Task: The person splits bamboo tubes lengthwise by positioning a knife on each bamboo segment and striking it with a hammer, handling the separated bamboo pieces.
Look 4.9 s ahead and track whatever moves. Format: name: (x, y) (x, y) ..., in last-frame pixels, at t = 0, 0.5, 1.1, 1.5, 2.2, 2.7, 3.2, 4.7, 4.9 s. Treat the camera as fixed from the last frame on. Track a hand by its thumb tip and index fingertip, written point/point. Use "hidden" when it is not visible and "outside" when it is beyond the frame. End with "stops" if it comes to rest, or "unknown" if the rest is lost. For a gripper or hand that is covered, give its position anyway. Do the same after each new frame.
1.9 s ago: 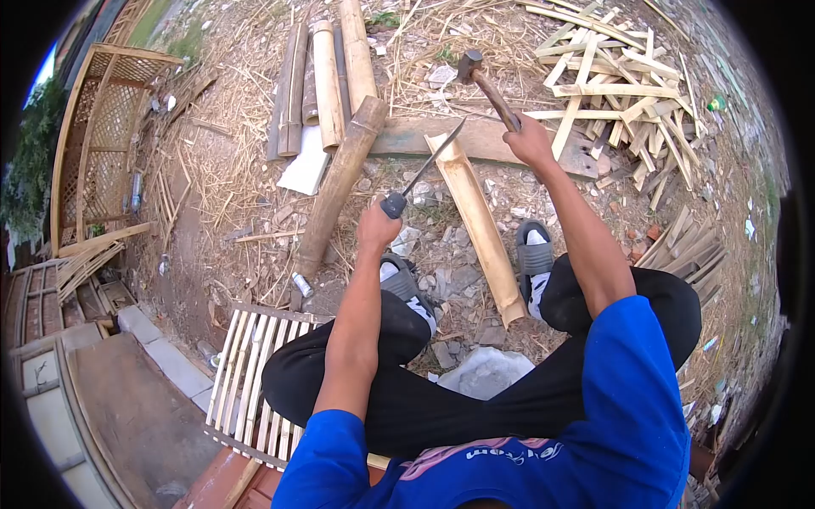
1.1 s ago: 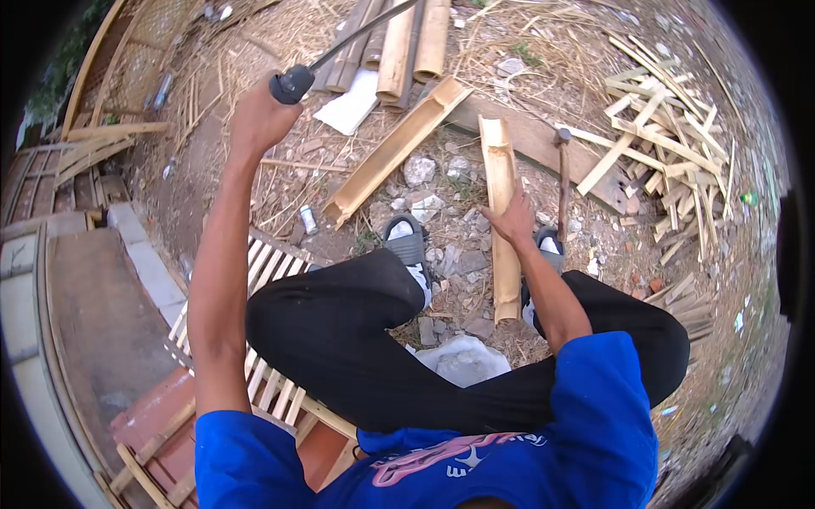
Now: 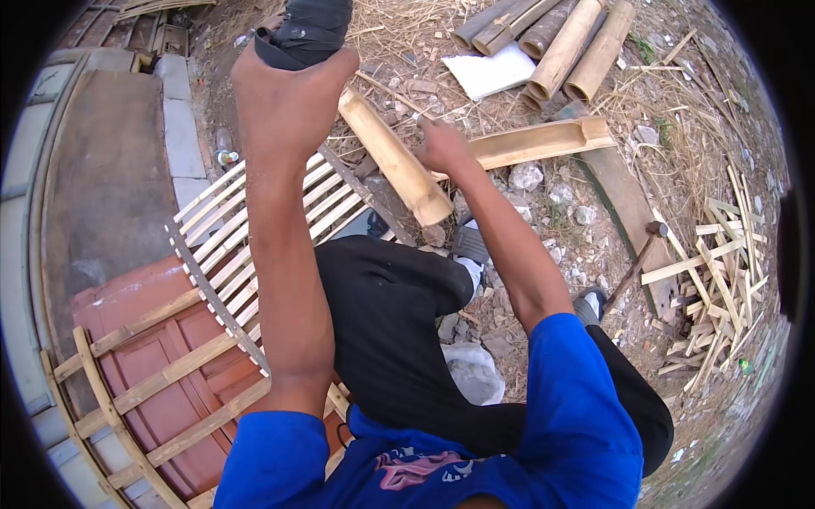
machete with black-wrapped handle: (316, 15) (322, 22) (330, 14) (330, 18) (316, 4) (309, 17) (315, 26) outside outside
split bamboo half: (392, 155) (443, 115) stops
split bamboo half: (522, 144) (519, 142) (533, 201) (549, 226) (419, 157) (371, 159) (396, 127) (414, 139) (414, 139)
pale bamboo tube: (565, 47) (565, 47) (565, 47) (565, 47) (565, 47) (565, 47) (565, 47) (582, 44) (605, 40)
left hand: (346, 56)/(330, 62) (350, 58)/(331, 52) (355, 50)/(332, 38) (357, 43)/(331, 20) (351, 42)/(318, 31) (342, 52)/(312, 43) (346, 50)/(315, 39) (382, 65)/(354, 36) (395, 56)/(372, 21)
right hand: (415, 157)/(420, 118) (483, 168)/(477, 162) (520, 187)/(512, 182) (555, 218)/(548, 210) (371, 98)/(375, 81) (472, 204)/(477, 192) (415, 218)/(429, 186) (574, 96)/(571, 67) (612, 77)/(623, 55)

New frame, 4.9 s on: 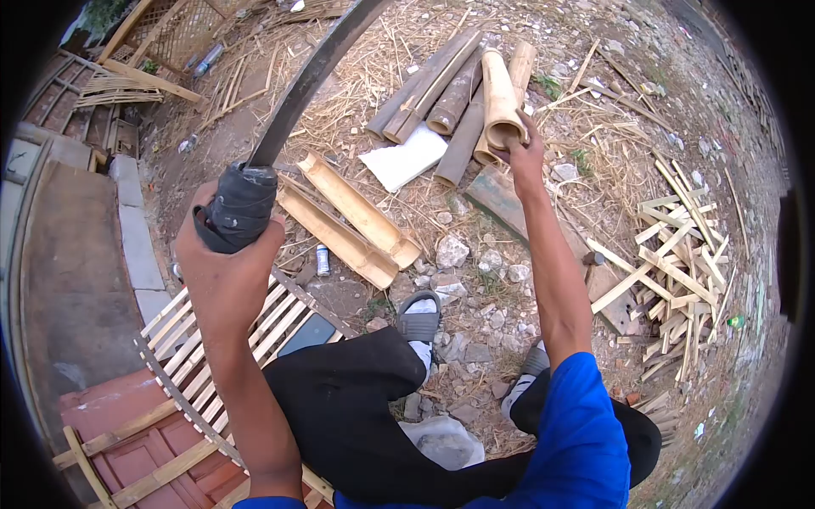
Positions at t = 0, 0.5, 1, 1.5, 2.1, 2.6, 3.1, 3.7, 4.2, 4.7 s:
machete with black-wrapped handle: (271, 140) (243, 94) (195, 98) (275, 73) (645, 240) (639, 287) (650, 287) (658, 281) (658, 288) (649, 269)
pale bamboo tube: (500, 98) (661, 91) (546, 304) (590, 276) (653, 303) (666, 296) (672, 304) stops
left hand: (272, 221)/(252, 190) (270, 205)/(251, 188) (245, 204)/(231, 198) (299, 204)/(272, 186) (556, 398)/(522, 317) (540, 400)/(530, 335) (546, 403)/(538, 345) (553, 404)/(546, 345) (558, 403)/(553, 346) (557, 389)/(549, 311)
right hand: (506, 140)/(515, 112) (690, 235)/(706, 178) (516, 225)/(537, 192) (527, 223)/(562, 184) (573, 203)/(630, 189) (589, 201)/(637, 183) (587, 203)/(640, 184) (584, 203)/(640, 183) stops

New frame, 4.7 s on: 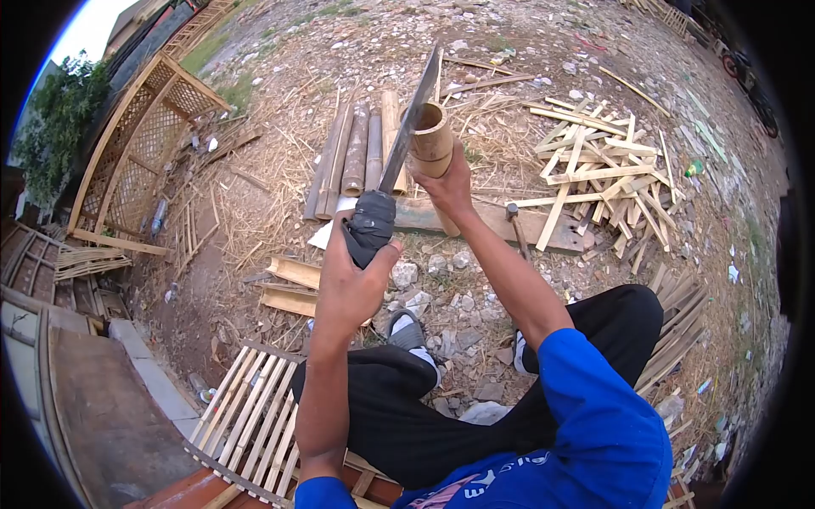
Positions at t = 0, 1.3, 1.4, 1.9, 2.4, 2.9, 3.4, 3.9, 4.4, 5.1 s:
machete with black-wrapped handle: (395, 165) (375, 163) (370, 164) (384, 155) (391, 154) (385, 166) (384, 166) (380, 165) (381, 166) (392, 165)
wooden-handled hammer: (518, 233) (518, 233) (519, 235) (524, 246) (529, 125) (498, 88) (513, 142) (508, 141) (505, 134) (490, 116)
pale bamboo tube: (434, 171) (424, 171) (425, 172) (423, 159) (422, 180) (411, 197) (403, 196) (398, 199) (397, 193) (417, 194)
left hand: (396, 244)/(370, 216) (377, 239)/(356, 218) (375, 238)/(353, 218) (390, 233)/(367, 214) (386, 235)/(361, 213) (383, 247)/(359, 215) (386, 251)/(364, 220) (378, 249)/(347, 205) (382, 248)/(355, 214) (382, 245)/(362, 217)
right hand: (413, 172)/(439, 135) (445, 204)/(465, 166) (483, 227)/(500, 198) (523, 274)/(530, 266) (536, 146)/(545, 160) (533, 133)/(552, 144) (525, 188)/(532, 202) (517, 188)/(526, 203) (518, 179)/(528, 195) (516, 165)/(538, 171)

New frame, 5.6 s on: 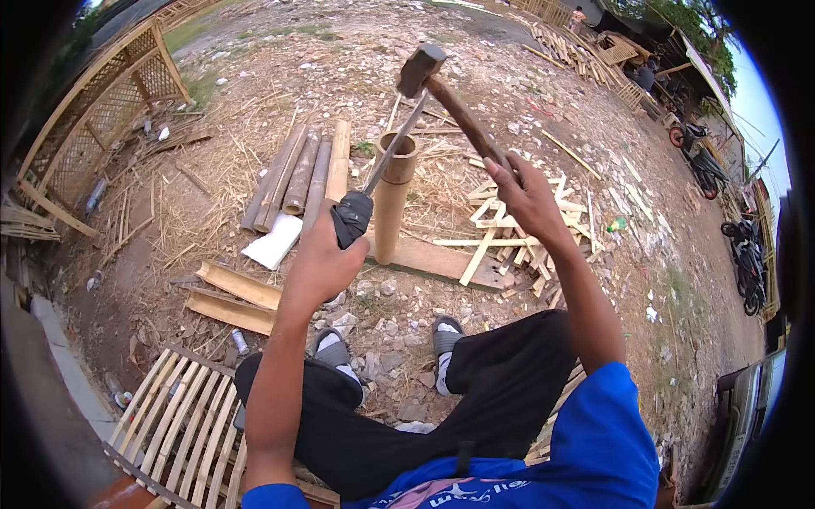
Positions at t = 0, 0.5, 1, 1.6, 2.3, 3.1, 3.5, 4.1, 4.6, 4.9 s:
machete with black-wrapped handle: (378, 173) (375, 174) (374, 180) (363, 175) (370, 176) (348, 168) (368, 169) (377, 164) (388, 170) (386, 168)
wooden-handled hammer: (470, 126) (478, 68) (442, 127) (548, 33) (456, 121) (448, 178) (473, 154) (559, 60) (470, 109) (589, 67)
pale bamboo tube: (390, 204) (387, 202) (385, 204) (373, 204) (379, 203) (368, 195) (380, 192) (384, 190) (395, 185) (391, 185)
left hand: (360, 240)/(342, 217) (361, 240)/(339, 216) (363, 244)/(341, 222) (352, 240)/(331, 223) (359, 238)/(337, 219) (344, 228)/(326, 214) (357, 233)/(335, 212) (364, 223)/(346, 203) (378, 226)/(359, 205) (378, 223)/(360, 205)
right hand: (489, 164)/(496, 179) (510, 119)/(513, 135) (470, 168)/(483, 178) (555, 59)/(542, 95) (476, 165)/(486, 181) (468, 206)/(483, 216) (491, 195)/(500, 208) (555, 48)/(544, 80) (496, 151)/(506, 166) (578, 77)/(554, 98)

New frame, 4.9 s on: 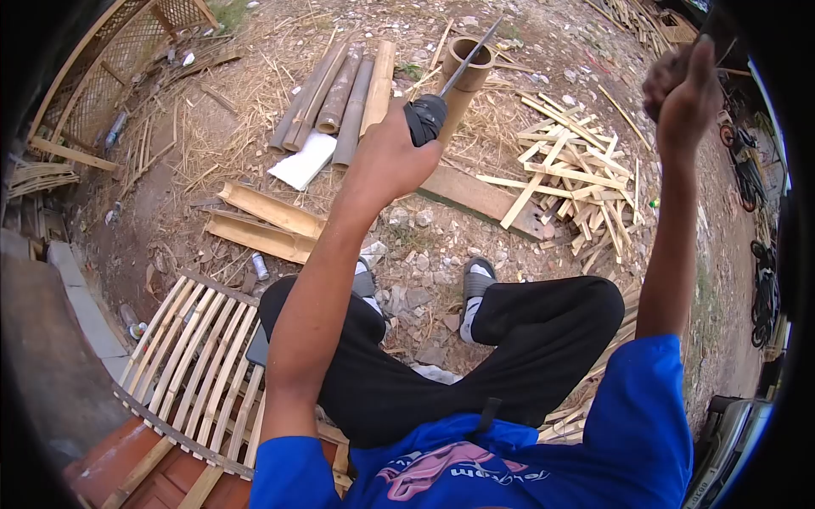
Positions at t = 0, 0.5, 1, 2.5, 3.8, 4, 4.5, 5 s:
machete with black-wrapped handle: (450, 84) (456, 93) (465, 87) (477, 84) (477, 94) (474, 118) (472, 93) (484, 92)
wooden-handled hammer: (704, 38) (530, 91) (550, 98) (573, 81) (565, 110) (552, 131) (568, 117) (656, 89)
pale bamboo tube: (453, 104) (458, 116) (470, 129) (475, 123) (480, 126) stops
left hand: (434, 148)/(411, 124) (440, 149)/(420, 127) (434, 152)/(414, 128) (450, 145)/(430, 116) (449, 154)/(432, 129) (454, 164)/(437, 137) (434, 148)/(418, 125) (448, 146)/(428, 132)
right hand: (693, 43)/(661, 53) (550, 134)/(559, 147) (566, 144)/(572, 157) (598, 114)/(594, 134) (571, 151)/(578, 165) (563, 170)/(572, 180) (580, 163)/(584, 162) (630, 91)/(622, 101)

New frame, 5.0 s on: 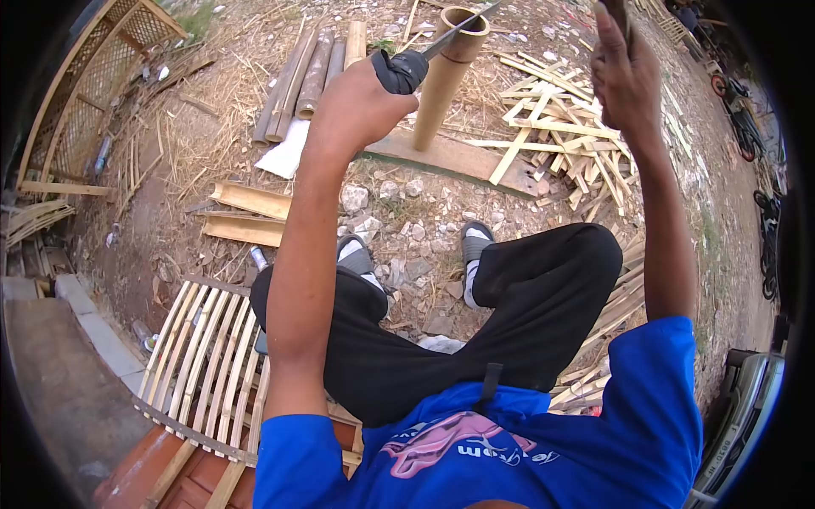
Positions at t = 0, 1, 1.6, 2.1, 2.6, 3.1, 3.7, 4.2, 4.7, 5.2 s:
machete with black-wrapped handle: (436, 47) (428, 49) (419, 42) (415, 5) (413, 17) (328, 85) (349, 90) (320, 113) (323, 101) (318, 100)
wooden-handled hammer: (616, 15) (581, 9) (525, 42) (647, 2) (579, 84) (556, 100) (534, 98) (493, 94) (465, 41) (429, 62)
pale bamboo tube: (441, 85) (440, 74) (433, 79) (442, 59) (445, 81) (402, 128) (417, 124) (384, 127) (372, 122) (366, 123)
left hand: (406, 106)/(386, 96) (408, 105)/(390, 92) (394, 98)/(369, 87) (382, 38)/(366, 35) (355, 49)/(346, 36) (281, 146)/(270, 127) (292, 138)/(292, 100) (283, 175)/(275, 152) (289, 160)/(277, 139) (290, 156)/(277, 138)
right hand: (586, 19)/(584, 33) (583, 28)/(581, 42) (531, 68)/(537, 75) outside (581, 118)/(576, 128) (552, 137)/(550, 139) (537, 142)/(544, 132) (498, 140)/(509, 133) (469, 71)/(479, 82) (451, 95)/(464, 103)

